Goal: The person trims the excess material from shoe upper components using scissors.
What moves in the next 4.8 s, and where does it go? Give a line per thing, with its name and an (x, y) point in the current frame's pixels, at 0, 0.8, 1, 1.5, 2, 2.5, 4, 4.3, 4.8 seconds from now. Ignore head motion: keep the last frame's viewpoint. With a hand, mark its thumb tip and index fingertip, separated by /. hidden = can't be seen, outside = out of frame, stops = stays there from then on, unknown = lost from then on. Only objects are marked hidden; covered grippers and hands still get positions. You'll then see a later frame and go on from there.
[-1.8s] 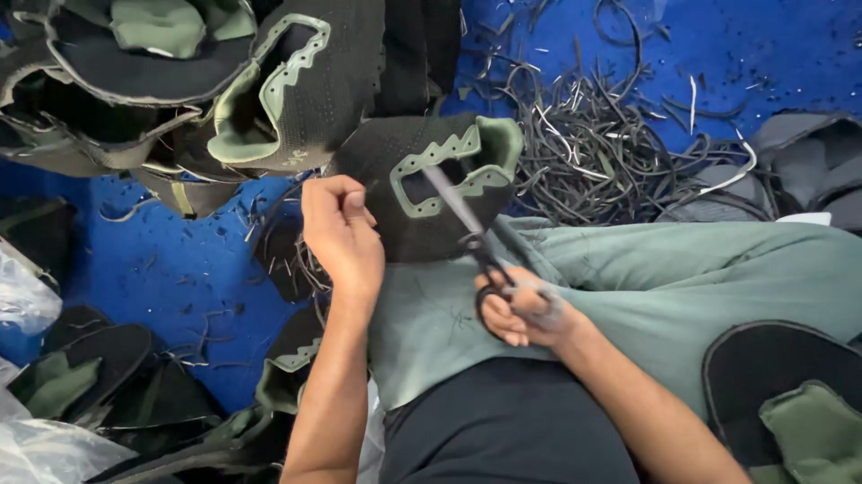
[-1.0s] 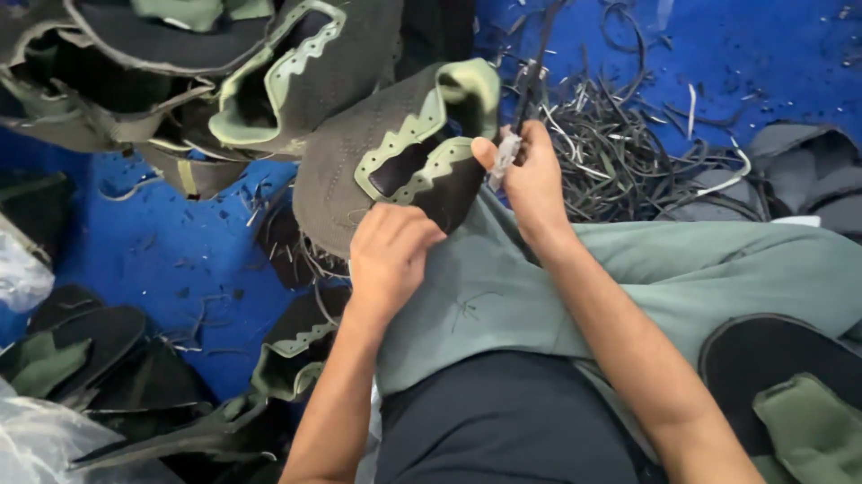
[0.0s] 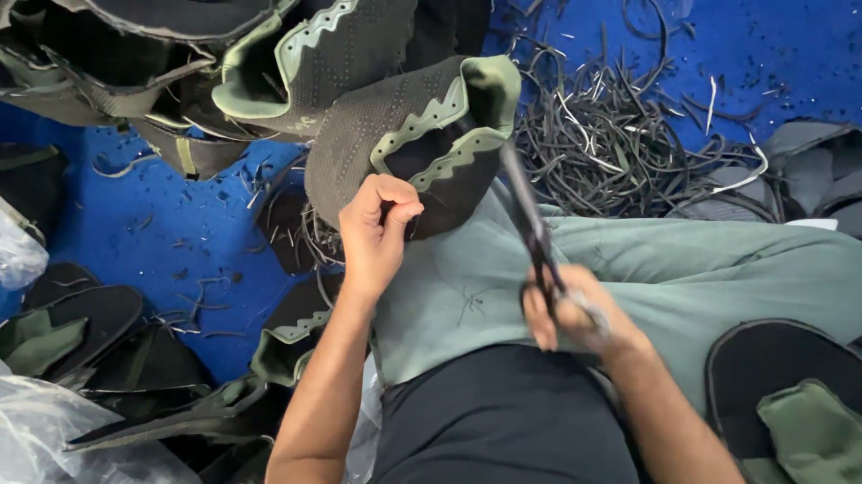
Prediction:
black-handled scissors: (537, 242) (514, 171) (512, 166) (525, 247) (502, 277) (484, 270) (519, 271) (505, 268) (498, 267)
black shoe upper with green lining: (411, 145) (412, 153) (415, 149) (418, 147) (418, 150) (434, 153) (465, 171) stops
left hand: (416, 198)/(407, 203) (410, 270)/(392, 217) (423, 262)/(414, 218) (407, 218)/(406, 220) (386, 201)/(385, 207) (285, 193)/(259, 171) (440, 205)/(441, 202) (395, 174)/(394, 178) (418, 180)/(420, 173)
right hand: (560, 309)/(546, 317) (491, 217)/(513, 227) (492, 216)/(513, 226) (543, 297)/(530, 305) (563, 314)/(543, 331) (508, 323)/(515, 332) (561, 337)/(534, 337) (569, 316)/(534, 336) (561, 314)/(527, 335)

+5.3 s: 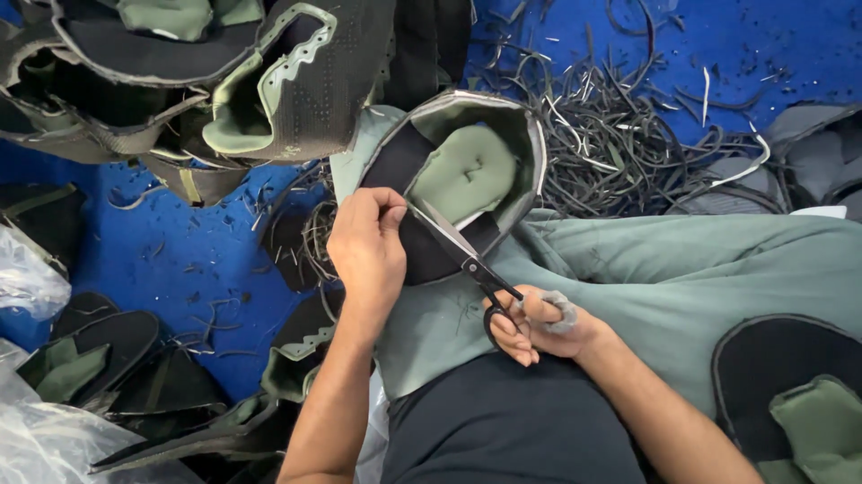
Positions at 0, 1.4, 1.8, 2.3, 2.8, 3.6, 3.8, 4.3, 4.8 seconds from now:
black-handled scissors: (473, 266) (503, 260) (494, 254) (486, 289) (478, 266) (488, 269) (535, 276) (515, 236) (512, 232)
black shoe upper with green lining: (448, 186) (448, 184) (446, 182) (443, 187) (445, 189) (452, 187) (408, 173) (380, 209) (407, 226)
left hand: (397, 206)/(393, 206) (397, 231)/(403, 222) (449, 255)/(433, 213) (408, 230)/(402, 228) (337, 230)/(337, 232) (420, 138)/(410, 109) (331, 159)/(314, 123) (313, 207)/(292, 171) (342, 213)/(327, 182)
right hand: (542, 300)/(512, 328) (555, 312)/(528, 322) (533, 301)/(514, 315) (557, 330)/(529, 346) (522, 310)/(518, 328) (509, 313)/(514, 327) (569, 342)/(534, 336) (479, 289)/(528, 257) (493, 283)/(523, 272)

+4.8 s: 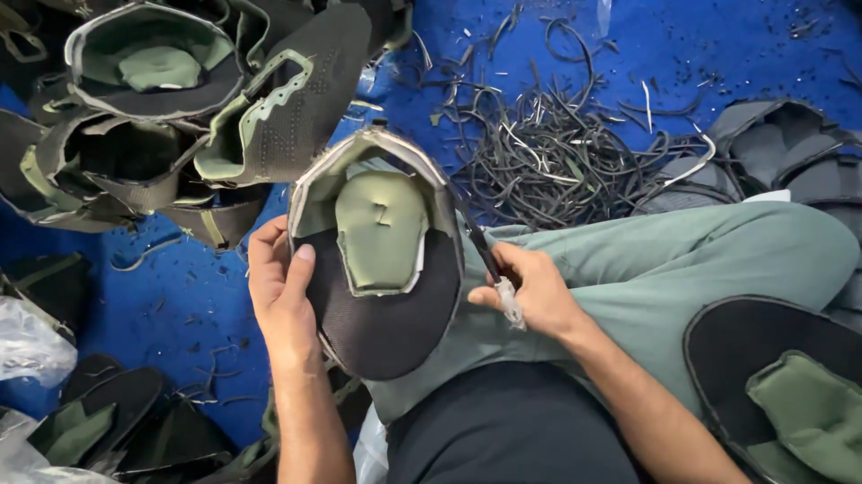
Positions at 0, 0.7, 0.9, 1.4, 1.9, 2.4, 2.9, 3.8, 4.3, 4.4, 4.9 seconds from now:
black-handled scissors: (481, 245) (464, 309) (472, 298) (519, 180) (582, 170) (470, 253) (517, 210) (629, 172) (651, 165) (636, 170) (524, 203)
black shoe upper with green lining: (377, 253) (311, 192) (309, 195) (395, 193) (358, 154) (344, 151) (364, 169) (519, 161) (541, 172) (518, 182) (457, 151)
left hand: (308, 249)/(291, 221) (262, 211)/(253, 175) (264, 210)/(257, 176) (316, 207)/(292, 183) (278, 162)/(253, 141) (263, 157)/(241, 137) (292, 179)/(275, 158) (521, 287)/(549, 248) (439, 211)/(446, 169) (462, 212)/(456, 164) (442, 202)/(438, 147)
right hand: (468, 298)/(498, 283) (528, 371)/(463, 365) (519, 362)/(489, 338) (483, 238)/(494, 228) (536, 207)/(552, 206) (510, 304)/(455, 309) (494, 253)/(499, 259) (574, 211)/(563, 187) (601, 224)/(578, 186) (579, 231)/(567, 196) (499, 238)/(530, 222)

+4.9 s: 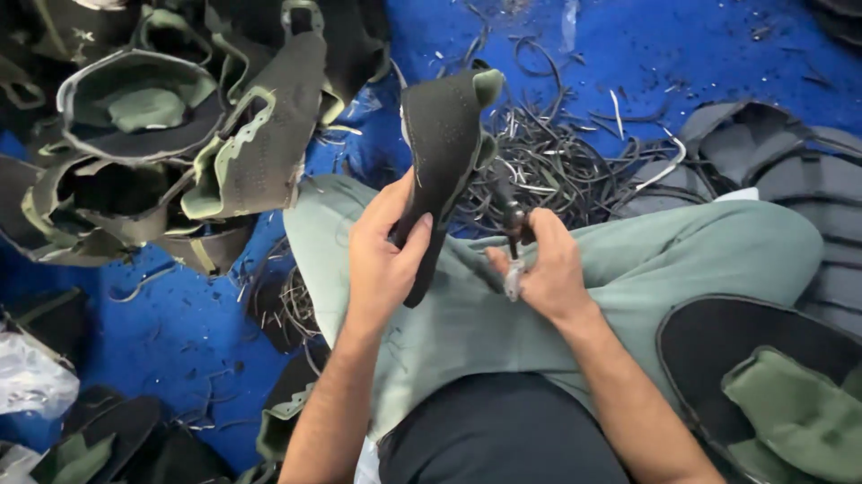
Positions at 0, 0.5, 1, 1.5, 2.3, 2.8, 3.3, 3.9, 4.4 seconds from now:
black-handled scissors: (512, 215) (511, 209) (538, 235) (555, 219) (592, 185) (500, 235) (361, 262) (475, 203) (522, 172)
black shoe upper with green lining: (259, 134) (259, 134) (259, 134) (259, 134) (461, 159) (265, 188) (232, 242) (273, 260) (388, 276)
left hand: (427, 217)/(420, 165) (429, 206)/(423, 158) (740, 47)/outside (334, 191)/(261, 138) (488, 222)/(455, 180) (185, 268)/(248, 252) (132, 317)/(217, 304) (270, 332)/(295, 300) (433, 378)/(393, 340)
right hand: (489, 250)/(519, 234) (497, 237)/(524, 241) (548, 215)/(533, 230) (544, 215)/(533, 230) (551, 220)/(550, 227) (506, 289)/(497, 286) (401, 317)/(378, 322) (448, 270)/(455, 258) (481, 238)/(490, 223)

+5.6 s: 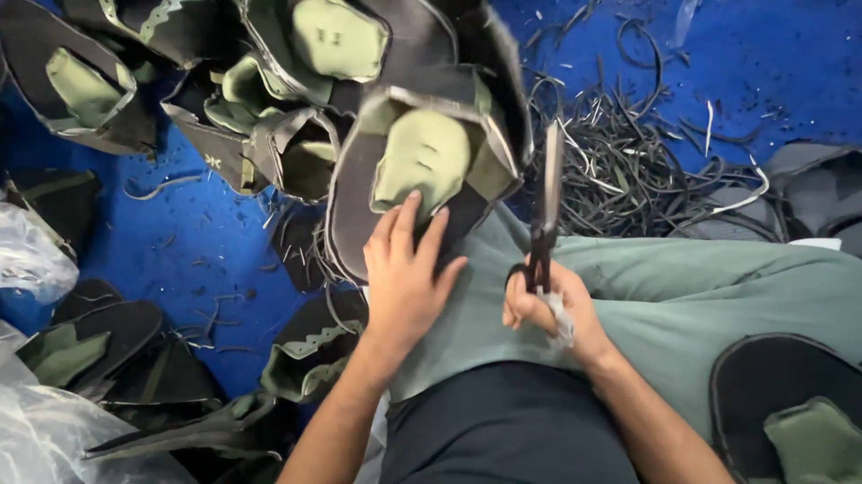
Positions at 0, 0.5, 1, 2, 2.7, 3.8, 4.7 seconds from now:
black-handled scissors: (544, 235) (480, 263) (454, 281) (428, 251) (523, 316) (475, 283) (466, 274)
black shoe upper with green lining: (420, 181) (411, 165) (413, 169) (417, 168) (417, 142) (437, 180) (445, 177)
left hand: (457, 260)/(440, 209) (424, 243)/(397, 208) (390, 213)/(381, 214) (357, 213)/(365, 208) (381, 268)/(399, 240) (405, 212)/(396, 213) (407, 186)/(398, 186)
right hand: (518, 295)/(523, 298) (515, 321)/(502, 331) (508, 323)/(492, 346) (482, 287)/(474, 317) (566, 380)/(527, 361) (545, 319)/(514, 345) (520, 316)/(510, 336)

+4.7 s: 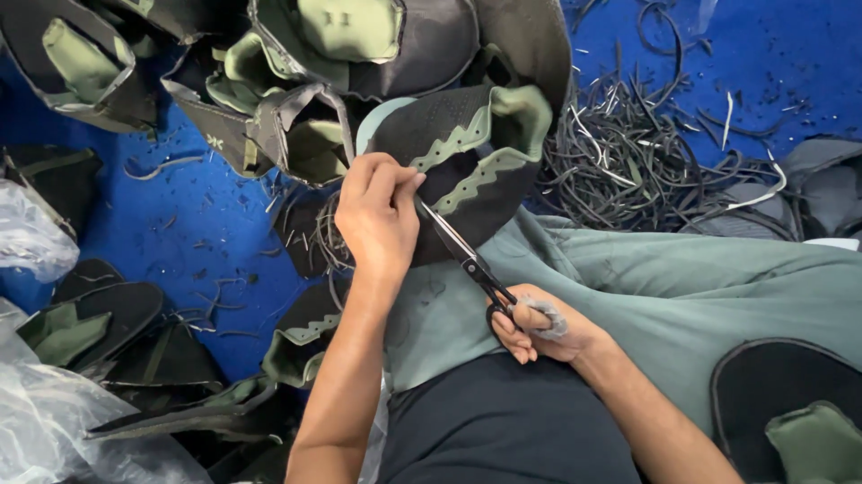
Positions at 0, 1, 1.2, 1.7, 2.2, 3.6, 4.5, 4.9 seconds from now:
black-handled scissors: (473, 268) (459, 252) (496, 244) (483, 245) (571, 196) (580, 194) (590, 196) (582, 195)
black shoe upper with green lining: (455, 168) (453, 172) (453, 173) (450, 175) (451, 157) (465, 190) (475, 182) (468, 189)
left hand: (416, 176)/(406, 176) (379, 182)/(370, 191) (378, 181)/(369, 190) (369, 175)/(340, 149) (396, 198)/(361, 166) (418, 206)/(417, 206) (423, 181)/(386, 136) (300, 138)/(288, 121)
right hand: (528, 311)/(515, 331) (512, 306)/(502, 313) (547, 287)/(511, 312) (549, 287)/(504, 315) (562, 274)/(531, 256) (513, 232)/(525, 230) stops

